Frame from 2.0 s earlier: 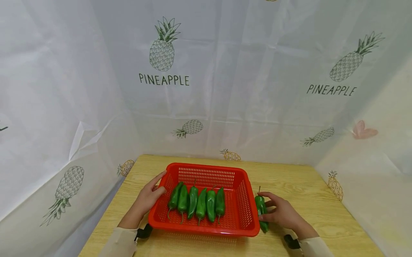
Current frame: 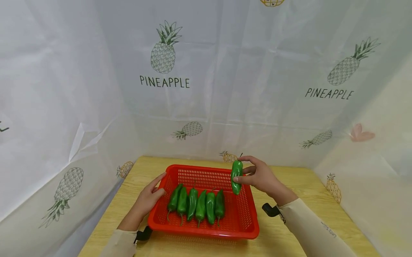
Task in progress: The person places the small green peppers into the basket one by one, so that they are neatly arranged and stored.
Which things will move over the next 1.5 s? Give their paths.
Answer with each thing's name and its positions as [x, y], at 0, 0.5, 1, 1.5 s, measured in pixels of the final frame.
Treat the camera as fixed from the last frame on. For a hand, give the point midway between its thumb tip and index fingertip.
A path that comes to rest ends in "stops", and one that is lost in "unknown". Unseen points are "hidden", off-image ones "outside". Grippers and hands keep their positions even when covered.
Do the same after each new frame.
small green pepper: [237, 176] [218, 183] [208, 194] [204, 202]
right hand: [238, 171] [216, 178] [206, 191] [203, 200]

